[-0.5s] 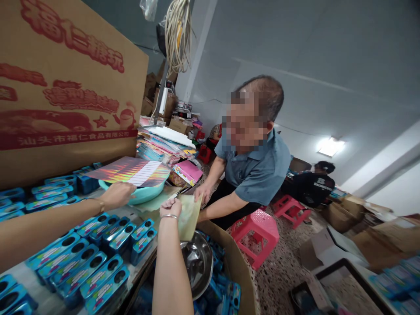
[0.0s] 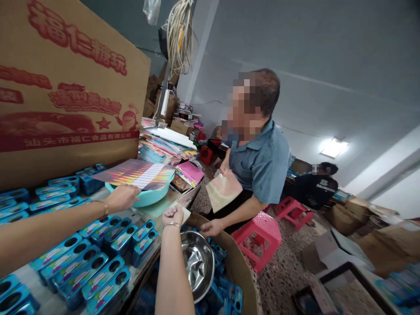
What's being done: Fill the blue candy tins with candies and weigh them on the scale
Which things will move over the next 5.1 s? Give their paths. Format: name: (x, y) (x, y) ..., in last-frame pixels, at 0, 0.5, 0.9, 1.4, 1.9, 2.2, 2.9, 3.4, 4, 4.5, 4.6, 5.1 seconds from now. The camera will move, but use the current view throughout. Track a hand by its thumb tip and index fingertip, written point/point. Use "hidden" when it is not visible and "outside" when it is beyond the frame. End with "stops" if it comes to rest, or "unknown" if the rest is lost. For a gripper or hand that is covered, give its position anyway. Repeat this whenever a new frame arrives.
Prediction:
colorful printed sheet: (141, 183) (148, 193) stops

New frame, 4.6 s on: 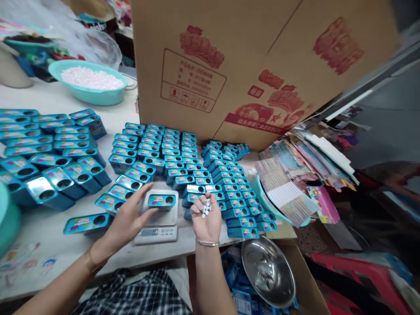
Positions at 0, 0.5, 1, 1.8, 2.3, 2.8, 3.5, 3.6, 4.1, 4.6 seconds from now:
handful of pale blue candies: (206, 207) (200, 197) (182, 190) (199, 191) (192, 191) (189, 192) (226, 203) (227, 205) (228, 210) (251, 232)
left hand: (153, 209)/(150, 189) (100, 227)/(91, 204) (163, 209)/(165, 190) (142, 205)/(137, 183) (150, 213)/(148, 191) (165, 208)/(167, 189) (143, 207)/(144, 189) (145, 207)/(148, 192) (172, 197)/(170, 189) (160, 209)/(161, 192)
right hand: (212, 194)/(209, 196) (205, 185)/(202, 188) (192, 176)/(185, 181) (204, 180)/(201, 184) (198, 181)/(193, 186) (196, 181)/(191, 186) (226, 191)/(230, 200) (228, 193)/(231, 202) (229, 197)/(231, 205) (253, 221)/(255, 228)

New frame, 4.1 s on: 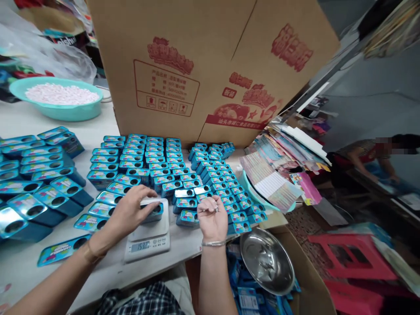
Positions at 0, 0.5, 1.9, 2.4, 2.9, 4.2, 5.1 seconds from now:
handful of pale blue candies: (216, 208) (241, 227) (247, 242) (213, 232) (175, 220) (218, 230) (200, 215)
blue candy tin: (153, 211) (149, 211) (213, 217) stops
blue candy tin: (71, 191) (71, 191) (71, 191) (71, 191) (74, 195) (159, 208) (154, 208)
blue candy tin: (54, 200) (54, 200) (54, 200) (54, 200) (61, 208) (150, 220) hidden
left hand: (158, 205)/(156, 198) (148, 220)/(148, 202) (207, 226)/(214, 210) (13, 215)/(28, 189) (47, 210)/(79, 190) (149, 226)/(160, 205) unknown
right hand: (216, 196)/(218, 204) (242, 215)/(244, 222) (244, 227)/(250, 238) (184, 201)/(189, 206) (174, 203)/(178, 209) (217, 213)/(219, 218) (200, 203)/(201, 206)

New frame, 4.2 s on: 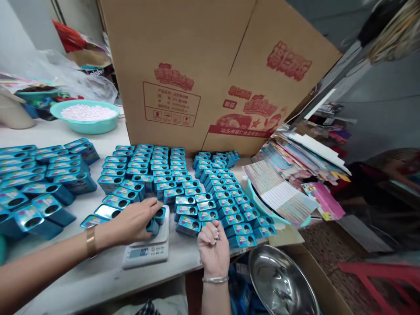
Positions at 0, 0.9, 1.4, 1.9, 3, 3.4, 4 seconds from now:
handful of pale blue candies: (216, 239) (198, 222) (186, 211) (183, 209) (170, 228) (175, 230) (166, 231)
blue candy tin: (159, 214) (154, 213) (154, 213) (154, 213) (143, 225) (86, 282) (89, 261)
blue candy tin: (151, 226) hidden hidden outside stops
right hand: (216, 221)/(218, 226) (199, 209)/(199, 213) (188, 200)/(188, 203) (188, 198)/(186, 200) (178, 215)/(176, 215) (177, 218)/(178, 218) (169, 217)/(170, 218)

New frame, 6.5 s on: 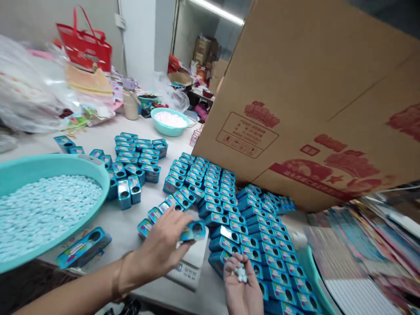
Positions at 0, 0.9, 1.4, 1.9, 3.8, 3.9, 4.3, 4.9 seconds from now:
handful of pale blue candies: (241, 274) (229, 263) (222, 257) (237, 268) (235, 256) (233, 248) (231, 231) (236, 235)
blue candy tin: (191, 232) (166, 190) (167, 185) stops
blue candy tin: (135, 188) (135, 188) (135, 188) (157, 173) (200, 227) (200, 227) (204, 229) (207, 227)
blue candy tin: (124, 193) (124, 193) (124, 193) (145, 181) hidden (134, 251) stops
left hand: (191, 236)/(197, 221) (159, 191)/(170, 184) (117, 188)/(143, 185) (147, 176)/(158, 159) unknown

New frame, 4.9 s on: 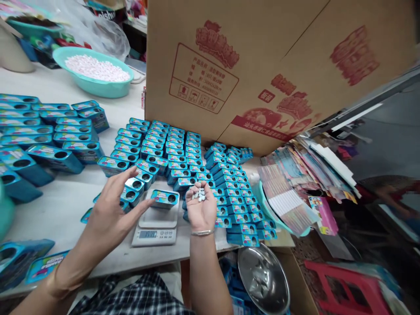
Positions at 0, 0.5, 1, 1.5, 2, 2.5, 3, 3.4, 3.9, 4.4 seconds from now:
handful of pale blue candies: (200, 194) (199, 197) (187, 189) (206, 193) (228, 219) (203, 202) (191, 199) (201, 200) (210, 205) (210, 205)
blue candy tin: (165, 199) (165, 199) (167, 199) (166, 200) (166, 200) (166, 200) (166, 200) (166, 200) (169, 201) (74, 173)
left hand: (150, 197)/(138, 168) (151, 203)/(143, 175) (171, 203)/(174, 190) (168, 210)/(166, 182) (136, 214)/(142, 180) (177, 199)/(181, 187) (187, 195)/(194, 192) (175, 190)/(174, 191) (166, 206)/(175, 195) (66, 177)/(84, 165)
right hand: (206, 183)/(205, 184) (206, 186)/(205, 187) (194, 178)/(192, 179) (210, 181)/(211, 184) (233, 205)/(235, 208) (209, 190)/(209, 191) (196, 188)/(196, 187) (206, 190)/(207, 191) (212, 197)/(216, 196) (210, 201)/(216, 195)

